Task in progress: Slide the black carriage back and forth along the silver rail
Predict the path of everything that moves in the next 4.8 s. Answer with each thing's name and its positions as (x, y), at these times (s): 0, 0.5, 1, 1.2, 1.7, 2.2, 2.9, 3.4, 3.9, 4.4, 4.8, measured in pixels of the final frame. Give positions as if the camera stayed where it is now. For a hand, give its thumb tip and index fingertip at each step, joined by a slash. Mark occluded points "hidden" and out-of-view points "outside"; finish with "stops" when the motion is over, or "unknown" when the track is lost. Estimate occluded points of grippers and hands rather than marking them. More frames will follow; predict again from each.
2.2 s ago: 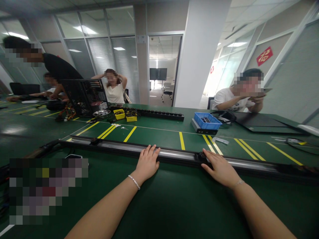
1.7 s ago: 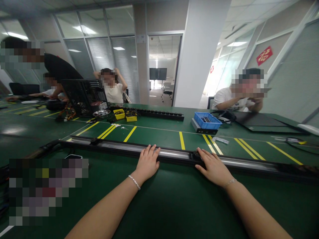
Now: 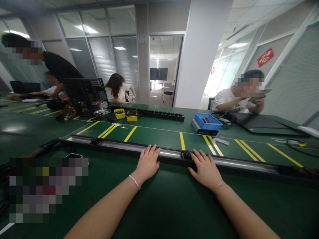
black sliding carriage: (186, 155) (184, 155) (179, 154) (178, 154) (174, 153) (172, 153) (168, 153) (162, 151) (157, 152) (150, 150) (146, 149)
left hand: (158, 162)/(160, 149) (158, 161)/(160, 150) (158, 162)/(161, 149) (158, 161)/(161, 149) (158, 161)/(161, 149) (159, 161)/(161, 147) (164, 165)/(172, 155) (164, 163)/(168, 155) (164, 164)/(168, 153) (159, 160)/(160, 152) (156, 159)/(153, 150)
right hand: (190, 167)/(189, 154) (186, 166)/(186, 153) (180, 165)/(182, 152) (179, 163)/(180, 152) (175, 163)/(177, 152) (174, 163)/(175, 151) (174, 165)/(174, 153) (176, 165)/(175, 154) stops

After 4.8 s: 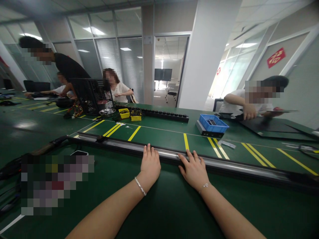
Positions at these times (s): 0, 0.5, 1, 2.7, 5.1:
black sliding carriage: (150, 149) (144, 149) (137, 148) (115, 143) (104, 140)
left hand: (159, 160)/(157, 150) (162, 164)/(156, 150) (160, 157)/(148, 149) (139, 144)/(128, 145) (176, 164)/(174, 152)

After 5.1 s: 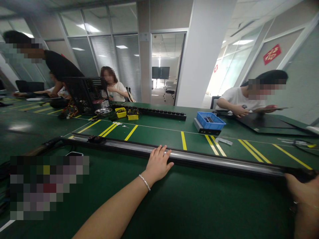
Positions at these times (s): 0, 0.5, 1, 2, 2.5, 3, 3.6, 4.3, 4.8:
black sliding carriage: hidden hidden (286, 173) (279, 172) (273, 170) (267, 168) (260, 168) (253, 167) (248, 166)

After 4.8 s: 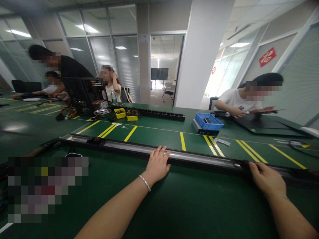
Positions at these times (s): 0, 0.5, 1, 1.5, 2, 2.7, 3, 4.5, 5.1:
black sliding carriage: (246, 166) (243, 166) (240, 165) (238, 165) (234, 164) (231, 163) (230, 163) (223, 162) (221, 162)
right hand: (249, 163)/(251, 168) (249, 164)/(249, 168) (246, 164)/(246, 168) (243, 164)/(244, 168) (240, 165)/(242, 168) (238, 165)/(239, 167) (237, 163)/(237, 166) (229, 162)/(230, 165) (228, 164)/(229, 165)

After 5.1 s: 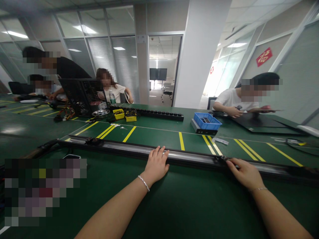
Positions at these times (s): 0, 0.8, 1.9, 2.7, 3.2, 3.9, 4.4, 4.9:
black sliding carriage: (220, 161) (218, 160) (211, 159) (209, 159) (207, 159) (204, 158) (198, 157) (195, 156)
right hand: (226, 162)/(228, 164) (226, 162)/(225, 163) (218, 163)/(217, 162) (214, 162)/(214, 162) (214, 163)/(213, 160) (212, 164)/(209, 159) (205, 165)/(203, 158) (200, 167)/(198, 158)

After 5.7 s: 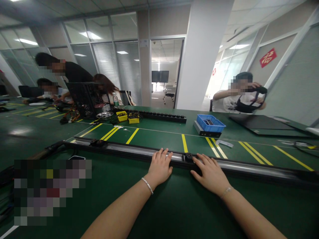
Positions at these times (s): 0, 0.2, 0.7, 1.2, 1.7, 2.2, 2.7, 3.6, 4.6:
black sliding carriage: (188, 157) (188, 158) (182, 157) (178, 156) (174, 156) (173, 156) (168, 155) (160, 153) (150, 153)
left hand: (172, 167)/(172, 153) (172, 167)/(172, 153) (172, 167)/(173, 150) (171, 167)/(173, 150) (171, 168)/(178, 154) (171, 168)/(179, 157) (174, 167)/(178, 159) (170, 165)/(171, 156) (161, 160)/(157, 155)
right hand: (192, 171)/(191, 158) (192, 168)/(191, 158) (189, 169)/(185, 158) (187, 170)/(182, 157) (186, 169)/(179, 155) (186, 169)/(180, 156) (186, 169)/(180, 158) (186, 169)/(180, 158) (186, 168)/(181, 160)

